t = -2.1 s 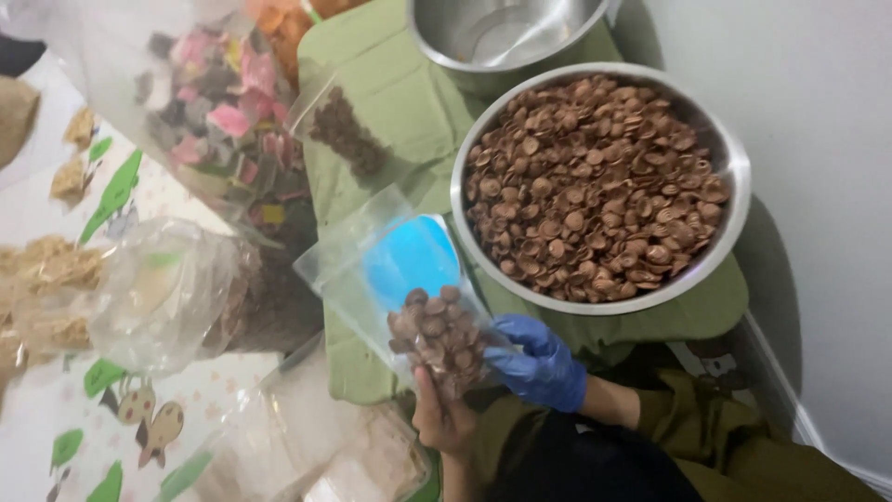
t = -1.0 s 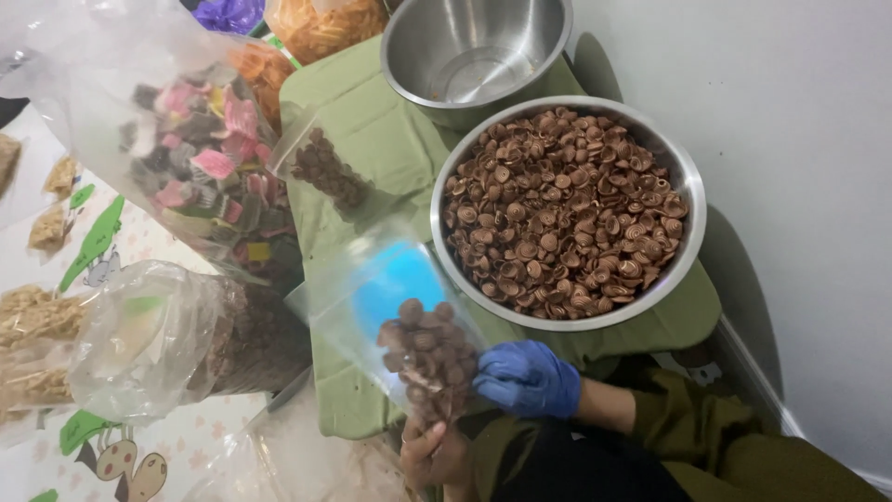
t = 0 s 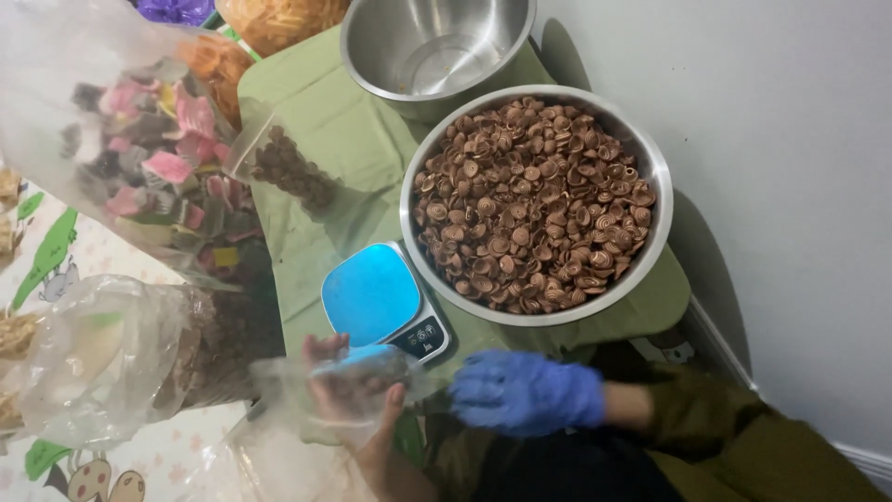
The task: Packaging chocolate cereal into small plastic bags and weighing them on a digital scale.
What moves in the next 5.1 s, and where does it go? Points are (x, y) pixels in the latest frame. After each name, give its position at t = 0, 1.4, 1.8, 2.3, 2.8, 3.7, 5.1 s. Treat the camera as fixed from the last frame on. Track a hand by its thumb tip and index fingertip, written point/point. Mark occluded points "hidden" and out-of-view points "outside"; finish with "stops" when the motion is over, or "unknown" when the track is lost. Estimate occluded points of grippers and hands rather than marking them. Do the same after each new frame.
clear zip bag of chocolate cereal: (348, 383) (440, 295) (441, 295) (444, 286) (442, 308) (430, 287) (444, 293)
left hand: (401, 384)/(311, 341) (451, 326)/(422, 253) (455, 328)/(421, 251) (489, 328)/(413, 240) (443, 324)/(430, 268) (442, 310)/(415, 248) (446, 315)/(429, 260)
right hand: (472, 408)/(454, 405) (460, 273)/(438, 255) (469, 271)/(434, 247) (487, 252)/(444, 232) (524, 268)/(467, 243) (468, 245)/(451, 225) (525, 224)/(500, 182)

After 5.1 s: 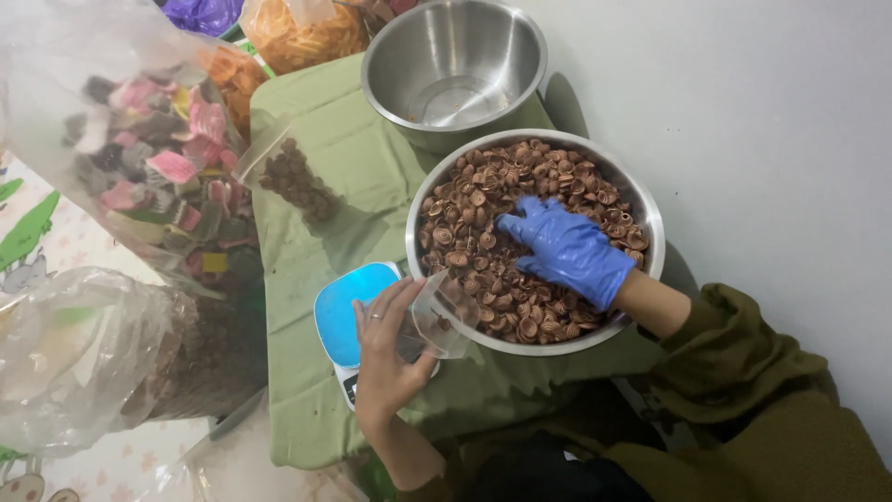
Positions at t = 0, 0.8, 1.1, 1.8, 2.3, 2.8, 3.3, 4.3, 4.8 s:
handful of chocolate cereal: hidden hidden hidden hidden (504, 252) (469, 273) (454, 294) (447, 292) hidden
right hand: (518, 259)/(498, 216) (521, 279)/(492, 238) (510, 283)/(502, 257) (514, 278)/(499, 255) (505, 260)/(491, 241) (459, 288)/(441, 263) (446, 321)/(423, 281) (464, 290)/(413, 268) (438, 301)/(426, 286)

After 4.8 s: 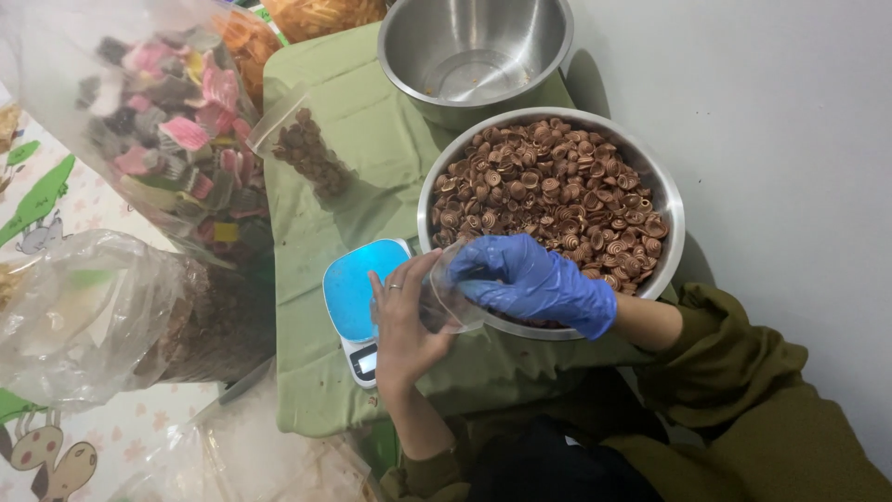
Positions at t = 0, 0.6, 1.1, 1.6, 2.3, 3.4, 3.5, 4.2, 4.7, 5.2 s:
right hand: (455, 279)/(444, 264) (502, 299)/(446, 247) (488, 288)/(468, 255) (499, 253)/(489, 238) (486, 300)/(464, 271) (499, 221)/(478, 173) (489, 239)/(468, 193) (517, 254)/(506, 241) (503, 264)/(494, 265) (474, 293)/(457, 283)

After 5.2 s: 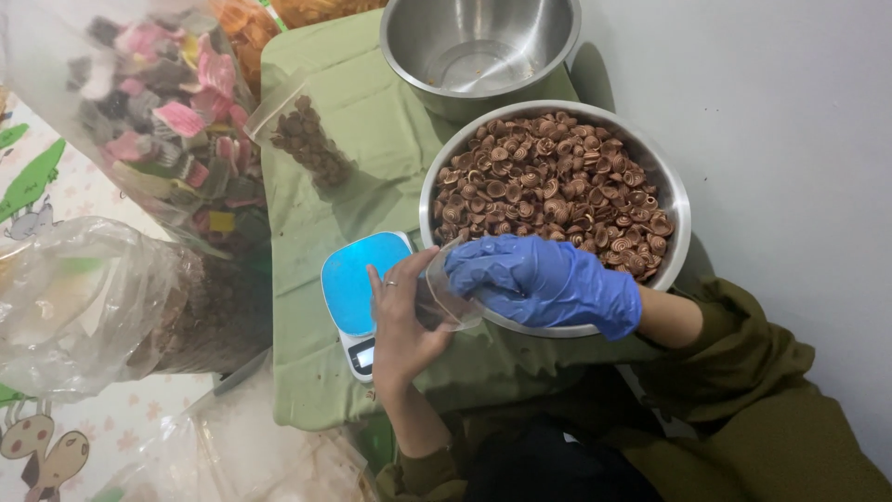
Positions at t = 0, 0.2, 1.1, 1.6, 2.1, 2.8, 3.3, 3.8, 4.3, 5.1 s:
clear zip bag of chocolate cereal: (446, 289) (445, 287) (329, 268) (334, 282) (332, 294) (331, 303) (344, 306) (358, 308) (336, 315) (360, 320)
left hand: (462, 310)/(439, 251) (456, 311)/(434, 251) (387, 255)/(258, 251) (399, 276)/(250, 276) (398, 292)/(248, 294) (377, 302)/(259, 277) (323, 282)/(291, 291) (359, 301)/(280, 301) (353, 340)/(325, 306) (380, 362)/(372, 336)
right hand: (476, 284)/(459, 274) (483, 278)/(466, 271) (542, 248)/(524, 250) (545, 252)/(528, 252) (544, 255)/(527, 255) (546, 256)/(526, 256) (440, 375)/(433, 359) (420, 345)/(421, 325) (423, 359)/(413, 333) (428, 362)/(403, 337)

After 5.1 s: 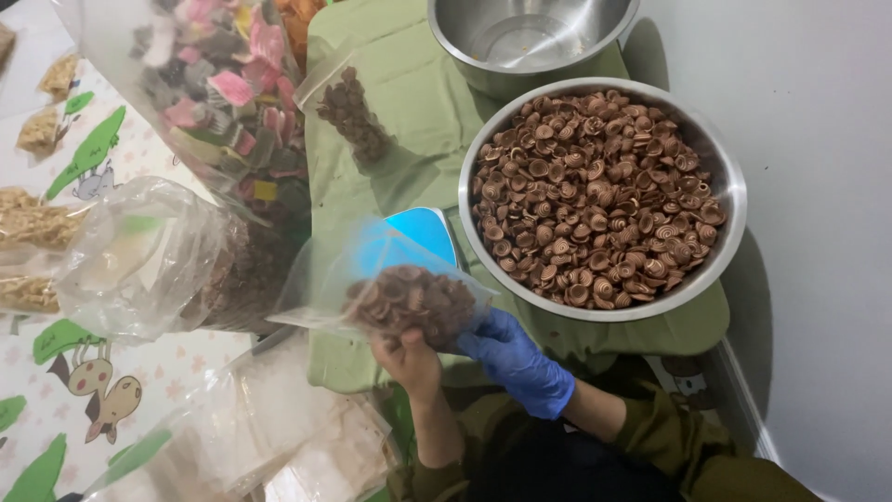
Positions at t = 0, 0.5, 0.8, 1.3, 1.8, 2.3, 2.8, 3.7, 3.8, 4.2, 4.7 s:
clear zip bag of chocolate cereal: (393, 293) (393, 281) (398, 266) (384, 251) (383, 264) (384, 251) (384, 251) (387, 263) (387, 263) (422, 284) (476, 299)
left hand: (409, 335)/(402, 310) (377, 312)/(401, 307) (427, 288)/(365, 264) (417, 268)/(349, 245) (411, 276)/(324, 255) (368, 271)/(290, 271) (356, 276)/(282, 280) (445, 253)/(321, 276) (446, 245)/(326, 280) (440, 308)/(384, 250) (473, 336)/(464, 258)
right hand: (457, 338)/(433, 312) (457, 313)/(449, 287) (455, 314)/(445, 286) (468, 310)/(456, 293) (473, 305)/(460, 292) (475, 306)/(465, 296) (476, 306)/(465, 296) (476, 307)/(466, 299) (476, 308)/(466, 301) (543, 336)/(528, 315) (550, 284)/(511, 262)

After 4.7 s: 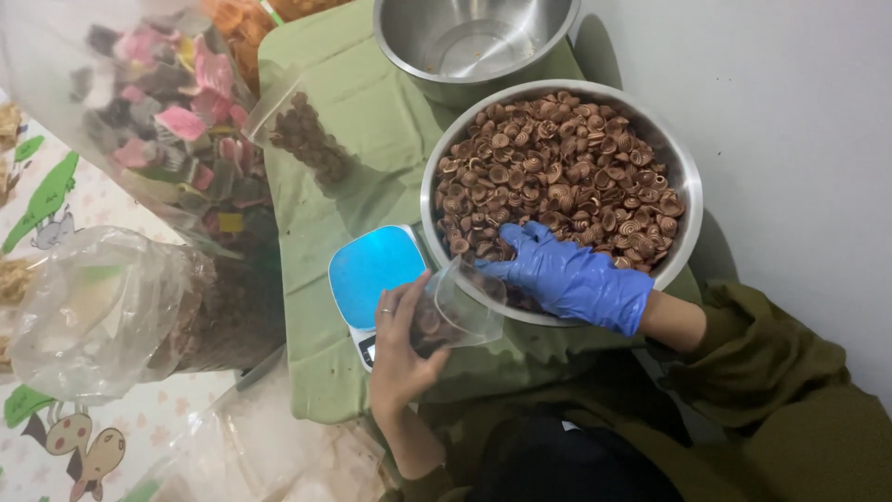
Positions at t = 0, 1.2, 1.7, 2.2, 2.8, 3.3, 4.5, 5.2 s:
clear zip bag of chocolate cereal: (446, 314) (446, 298) (451, 294) (441, 298) (432, 270) (436, 270) stops
handful of chocolate cereal: hidden hidden hidden hidden (492, 208) (461, 245) hidden hidden
left hand: (448, 350)/(429, 275) (457, 332)/(417, 260) (464, 331)/(418, 261) (453, 323)/(428, 262) (431, 300)/(422, 239) (435, 304)/(428, 237) stops
right hand: (520, 289)/(480, 271) (495, 269)/(460, 248) (515, 224)/(495, 188) (532, 225)/(501, 208) (489, 208)/(473, 200) (462, 246)/(449, 233) (503, 216)/(480, 188) (502, 258)/(490, 228)

